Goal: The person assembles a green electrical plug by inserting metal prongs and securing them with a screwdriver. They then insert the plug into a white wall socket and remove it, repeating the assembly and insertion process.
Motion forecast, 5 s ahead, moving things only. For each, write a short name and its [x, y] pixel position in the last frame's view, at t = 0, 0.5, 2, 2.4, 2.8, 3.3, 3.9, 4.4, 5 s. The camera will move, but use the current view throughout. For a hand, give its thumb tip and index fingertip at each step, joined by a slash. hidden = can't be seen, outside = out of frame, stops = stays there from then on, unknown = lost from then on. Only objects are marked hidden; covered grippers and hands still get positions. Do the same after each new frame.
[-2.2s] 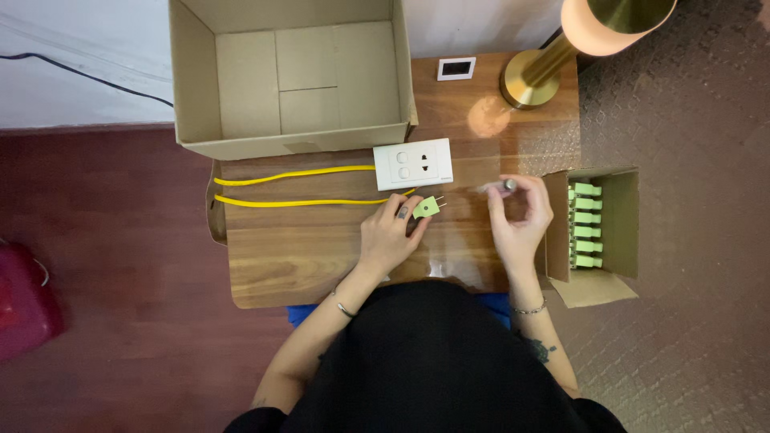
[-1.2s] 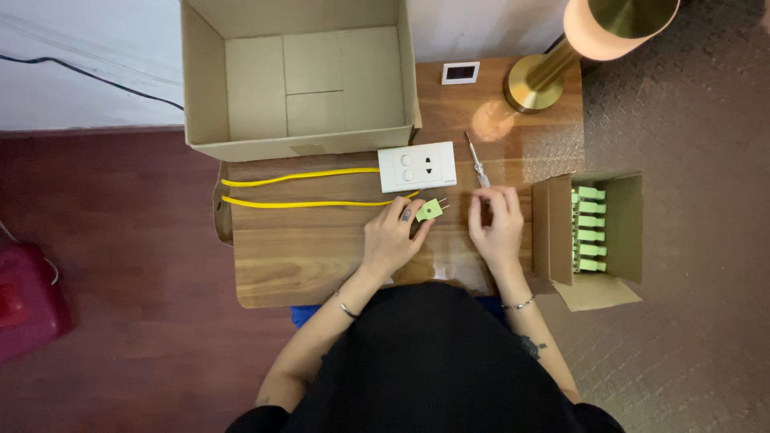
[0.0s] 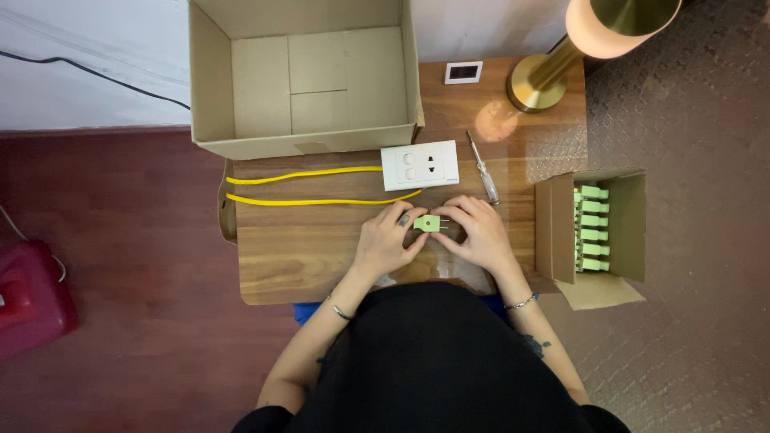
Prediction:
green plug cover: [427, 223] [430, 223] [442, 206] [442, 205] [450, 203] [454, 196] stops
right hand: [434, 234]/[435, 215] [435, 234]/[435, 215] [452, 210]/[445, 204] [451, 209]/[445, 204] [457, 210]/[451, 203] [463, 209]/[454, 203] [447, 221]/[447, 220] stops

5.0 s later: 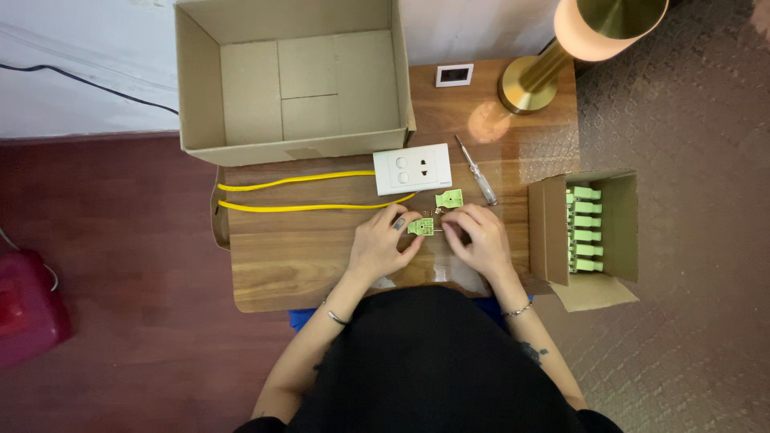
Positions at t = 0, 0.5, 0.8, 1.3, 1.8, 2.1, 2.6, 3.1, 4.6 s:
left hand: [420, 240]/[418, 219] [420, 239]/[418, 220] [420, 240]/[418, 220] [419, 239]/[419, 218] [396, 217]/[407, 204] [405, 215]/[403, 211] [405, 229]/[404, 228] stops
right hand: [444, 225]/[443, 221] [439, 232]/[439, 229] [443, 228]/[443, 225] [449, 221]/[449, 218] [431, 237]/[432, 219] [432, 236]/[432, 220] [432, 235]/[432, 220] [432, 235]/[433, 219] [450, 223]/[447, 220]

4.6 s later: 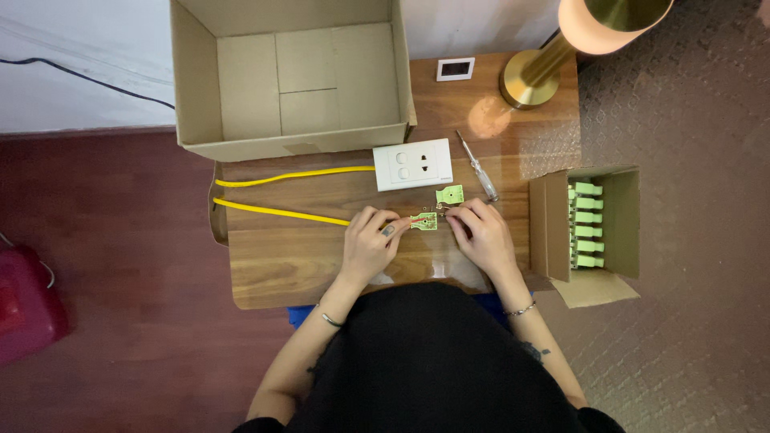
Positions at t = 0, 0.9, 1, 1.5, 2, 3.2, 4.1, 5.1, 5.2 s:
right hand: [450, 219]/[447, 216] [443, 225]/[438, 227] [443, 226]/[438, 228] [442, 227]/[437, 225] [454, 212]/[452, 210] [435, 221]/[435, 220] [441, 214]/[440, 214] [455, 204]/[452, 199] [457, 203]/[453, 191]

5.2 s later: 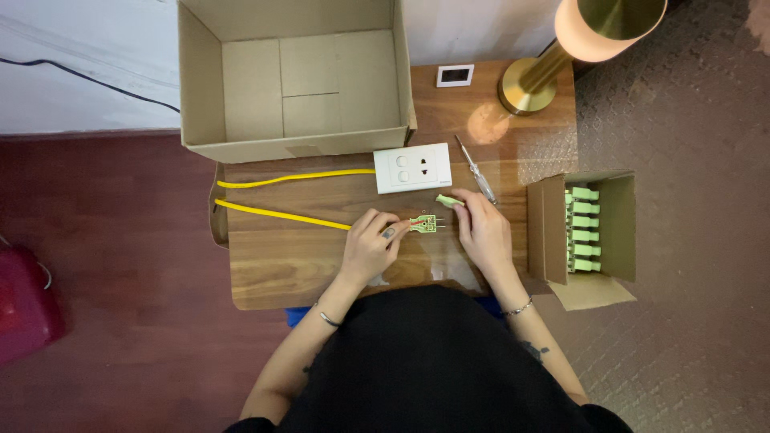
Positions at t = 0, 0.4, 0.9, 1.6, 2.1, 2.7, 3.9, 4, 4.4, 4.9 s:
green plug cover: [450, 201] [450, 201] [453, 202] [427, 220] [423, 223] stops
left hand: [404, 225]/[407, 226] [405, 226]/[407, 225] [405, 226]/[407, 225] [404, 225]/[408, 225] [405, 224]/[407, 223] [406, 227]/[405, 223] [420, 228]/[421, 231] [419, 230]/[421, 232] [420, 235]/[415, 237] [416, 217]/[419, 217]
right hand: [456, 206]/[452, 195] [458, 207]/[452, 194] [451, 213]/[459, 196] [430, 230]/[431, 212] [428, 233]/[427, 215] [428, 233]/[425, 217] [435, 233]/[435, 231] [434, 234]/[435, 230] [428, 236]/[430, 220] [429, 236]/[428, 220]

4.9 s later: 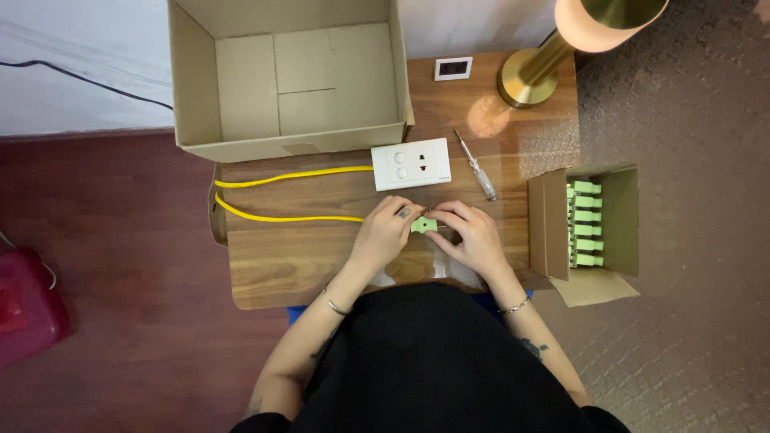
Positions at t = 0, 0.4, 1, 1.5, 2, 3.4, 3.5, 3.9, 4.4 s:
green plug body: [425, 226] [425, 226] [428, 225] [429, 226] [425, 225] [418, 204] stops
green plug cover: [425, 225] [425, 225] [429, 224] [430, 225] [425, 224] [418, 203] stops
left hand: [415, 214]/[418, 214] [422, 207]/[416, 210] [421, 229]/[421, 224] [420, 231]/[423, 225] [418, 236]/[422, 230] [412, 216]/[413, 206] stops
right hand: [429, 232]/[427, 217] [427, 232]/[428, 217] [428, 232]/[427, 218] [428, 232]/[429, 218] [429, 233]/[428, 218] [441, 209]/[434, 212] [441, 209]/[435, 212] [434, 208]/[432, 209] [423, 203]/[421, 202]

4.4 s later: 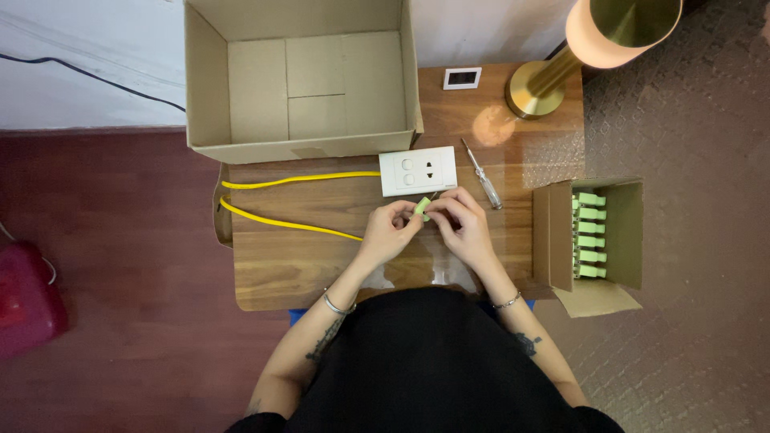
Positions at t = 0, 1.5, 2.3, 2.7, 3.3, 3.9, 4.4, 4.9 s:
clear-handled screwdriver: [480, 173] [480, 173] [481, 177] [497, 200] [459, 227] stops
right hand: [429, 210]/[427, 210] [429, 217]/[426, 217] [484, 197]/[496, 193] [503, 209]/[510, 201] [468, 239]/[468, 231] [464, 234]/[467, 229] [458, 236]/[461, 231] [454, 233]/[462, 218]

